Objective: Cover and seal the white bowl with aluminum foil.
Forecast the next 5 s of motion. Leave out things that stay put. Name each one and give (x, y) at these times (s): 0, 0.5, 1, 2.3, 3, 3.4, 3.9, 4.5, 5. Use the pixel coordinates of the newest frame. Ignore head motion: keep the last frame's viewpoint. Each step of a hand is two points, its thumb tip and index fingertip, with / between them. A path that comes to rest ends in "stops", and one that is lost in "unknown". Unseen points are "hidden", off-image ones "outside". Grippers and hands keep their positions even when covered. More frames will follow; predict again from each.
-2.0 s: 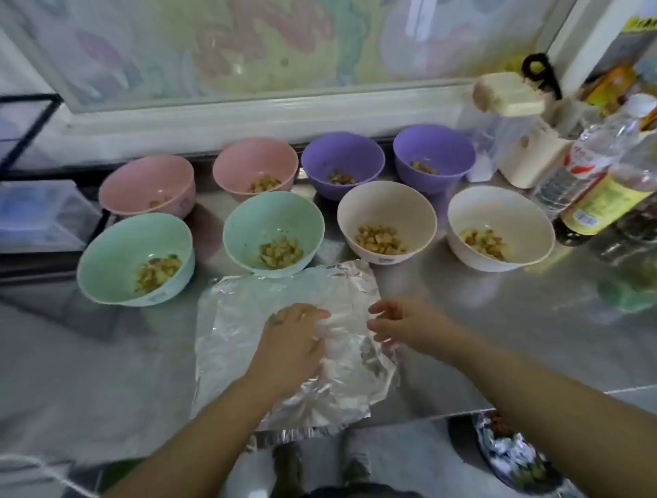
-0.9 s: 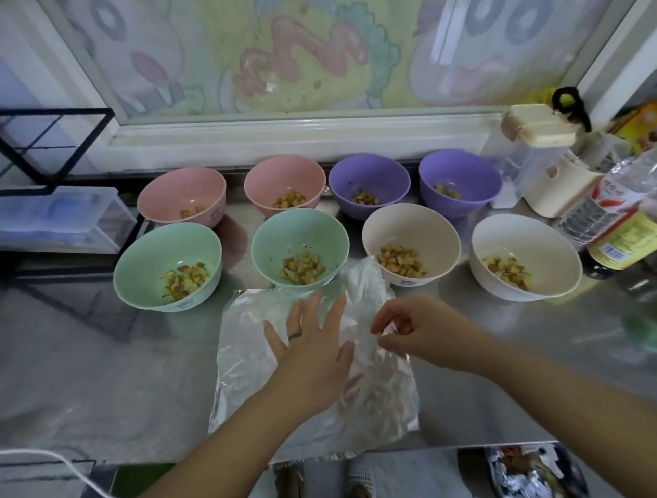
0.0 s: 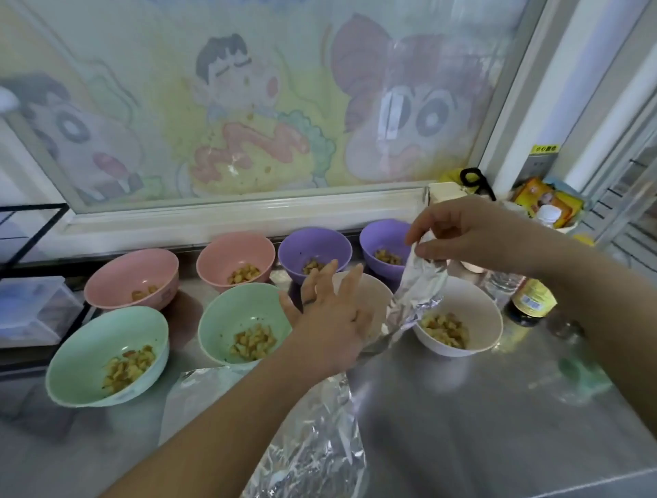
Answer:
aluminum foil sheet: (413, 293) (455, 265) (451, 312) (460, 327) (452, 335) (452, 355) (444, 398) (442, 395) (449, 404)
white bowl: (459, 318) (459, 318) hidden hidden (451, 333) (452, 352) (442, 395) stops
left hand: (363, 307)/(360, 265) (411, 291)/(406, 273) (420, 324)/(422, 310) (438, 339)/(436, 327) (471, 353)/(436, 298) (471, 374)/(442, 311) (459, 442)/(436, 348) (461, 430)/(434, 342) (448, 457)/(438, 348)
right hand: (415, 251)/(408, 249) (497, 269)/(495, 262) (495, 331)/(517, 322) (489, 353)/(485, 353) (440, 293)/(440, 274) (446, 305)/(445, 293) (454, 362)/(452, 326) (445, 371)/(453, 338) (435, 340)/(427, 325)

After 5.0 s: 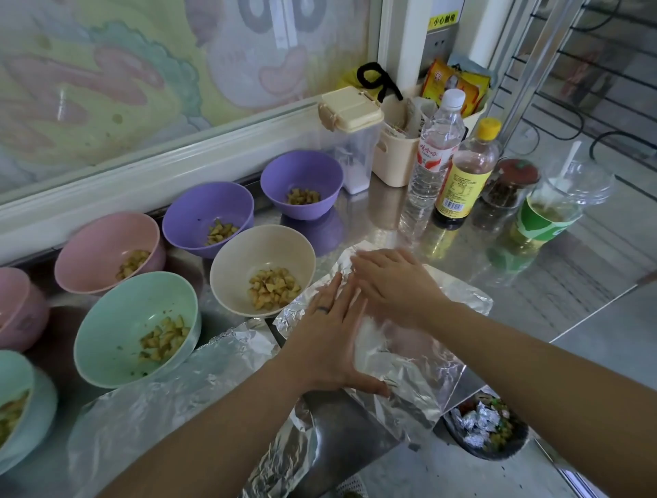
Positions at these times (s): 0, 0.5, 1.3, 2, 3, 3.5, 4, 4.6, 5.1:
aluminum foil sheet: (385, 339) (386, 340) (385, 334) (386, 331) (386, 344) (390, 343) (387, 343) (389, 323) (379, 319)
left hand: (390, 393)/(365, 285) (393, 391)/(363, 283) (390, 390)/(364, 290) (393, 389)/(363, 290) (344, 315)/(328, 288) (338, 306)/(336, 290) (372, 312)/(357, 277) (370, 313)/(356, 274) (334, 357)/(338, 367)
right hand: (359, 278)/(353, 262) (350, 268)/(357, 285) (392, 265)/(386, 276) (425, 284)/(409, 273) (359, 282)/(353, 269) (354, 284)/(349, 252) (365, 385)/(369, 286) (368, 382)/(375, 308) (371, 386)/(377, 306)

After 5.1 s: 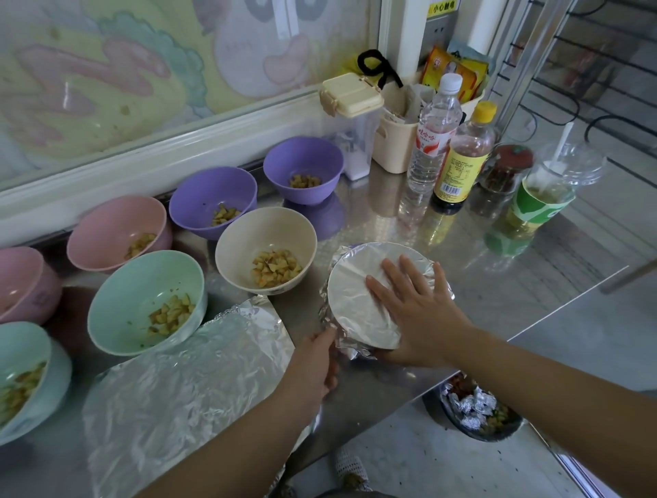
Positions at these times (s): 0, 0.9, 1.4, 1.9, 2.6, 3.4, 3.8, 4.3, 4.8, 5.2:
aluminum foil sheet: (378, 296) (379, 294) (386, 296) (391, 306) (386, 308) (382, 308) (384, 300) (381, 292) (383, 289) (385, 285)
white bowl: (382, 301) (383, 300) (386, 298) (391, 306) (386, 308) (382, 310) (384, 302) (383, 295) (383, 292) (387, 288)
left hand: (334, 331)/(338, 341) (350, 341)/(353, 333) (338, 313)/(321, 289) (336, 283)/(331, 264) (327, 280)/(337, 265) (394, 357)/(375, 302) (379, 347)/(368, 289) (392, 324)/(332, 277) (401, 344)/(347, 273) (383, 337)/(330, 266)
right hand: (369, 358)/(376, 285) (370, 355)/(371, 274) (364, 296)/(382, 232) (381, 270)/(395, 241) (382, 256)/(376, 258) (372, 277)/(378, 244) (381, 268)/(396, 238) (364, 278)/(387, 233) (367, 277)/(390, 240) (367, 273)/(405, 226)

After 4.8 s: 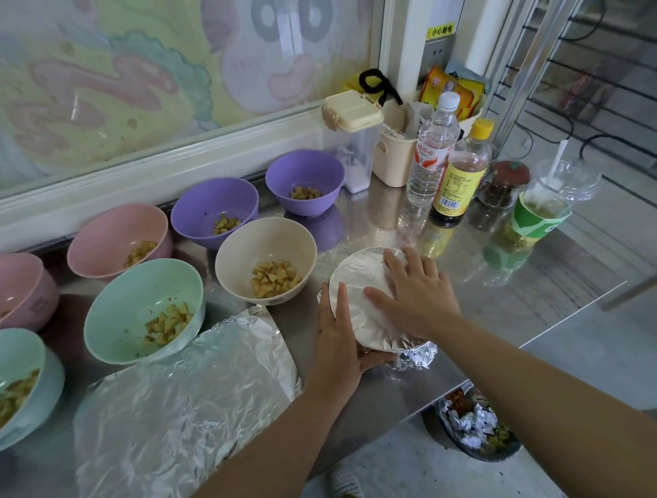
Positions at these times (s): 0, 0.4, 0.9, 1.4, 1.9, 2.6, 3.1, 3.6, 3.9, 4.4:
aluminum foil sheet: (382, 300) (383, 296) (387, 301) (387, 298) (387, 298) (388, 300) (389, 301) (399, 301) stops
white bowl: (382, 303) (385, 299) (387, 304) (387, 301) (387, 301) (388, 303) (389, 304) (399, 304) stops
left hand: (400, 356)/(346, 283) (382, 348)/(329, 277) (340, 325)/(351, 333) (349, 335)/(353, 332) (355, 343)/(349, 332) (350, 328)/(334, 317) (346, 328)/(340, 299) (347, 319)/(337, 301) (350, 333)/(346, 326) (353, 362)/(352, 341)
right hand: (366, 288)/(389, 251) (366, 284)/(404, 239) (345, 330)/(350, 250) (343, 331)/(350, 250) (342, 330)/(350, 251) (342, 329)/(350, 252) (343, 328)/(349, 251) (338, 314)/(369, 245) (346, 321)/(366, 240) (353, 332)/(364, 250)

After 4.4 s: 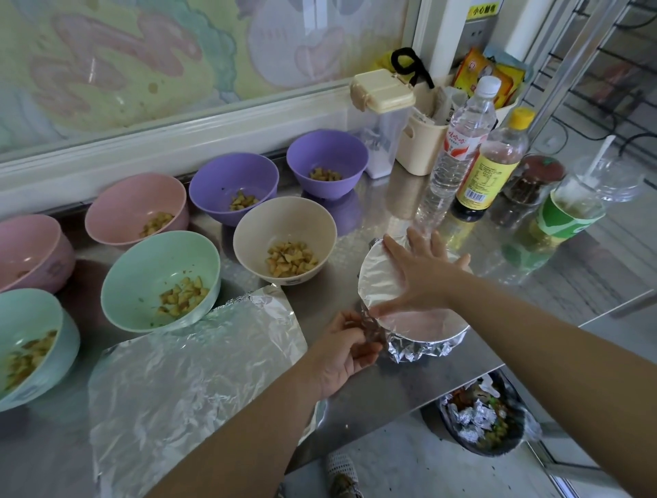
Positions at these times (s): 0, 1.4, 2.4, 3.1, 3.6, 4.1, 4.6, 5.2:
left hand: (366, 349)/(367, 328) (372, 329)/(365, 314) (346, 258)/(402, 282) (344, 228)/(400, 262) (342, 272)/(351, 269) (357, 324)/(359, 319) (357, 333)/(363, 321) (362, 326)/(362, 319)
right hand: (370, 319)/(385, 237) (369, 319)/(385, 238) (368, 319)/(386, 238) (361, 296)/(398, 233) (369, 329)/(378, 240) (367, 336)/(371, 246) stops

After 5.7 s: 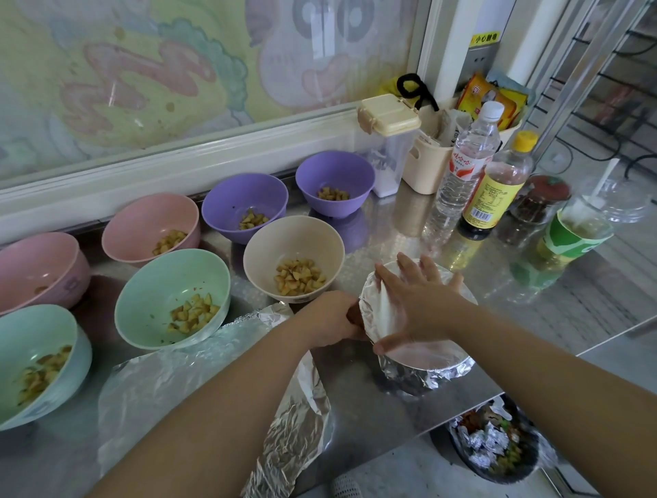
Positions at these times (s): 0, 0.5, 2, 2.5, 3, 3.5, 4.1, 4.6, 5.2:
aluminum foil sheet: (417, 318) (417, 319) (407, 323) (407, 321) (406, 322) (407, 323) (407, 323) (408, 322) (404, 308)
white bowl: (417, 321) (417, 322) (407, 327) (407, 324) (407, 325) (407, 326) (408, 326) (408, 325) (404, 311)
left hand: (368, 338)/(360, 329) (369, 339)/(379, 309) (362, 365)/(361, 358) (376, 378)/(365, 355) (365, 364)/(360, 348) (374, 361)/(378, 361) (349, 299)/(405, 326) (349, 285)/(410, 311) (338, 286)/(352, 284)
right hand: (373, 356)/(377, 264) (371, 355)/(377, 264) (366, 362)/(368, 268) (366, 364)/(368, 267) (365, 362)/(368, 267) (364, 361)/(369, 267) (364, 361)/(368, 266) (364, 359)/(368, 267) (366, 343)/(378, 251)

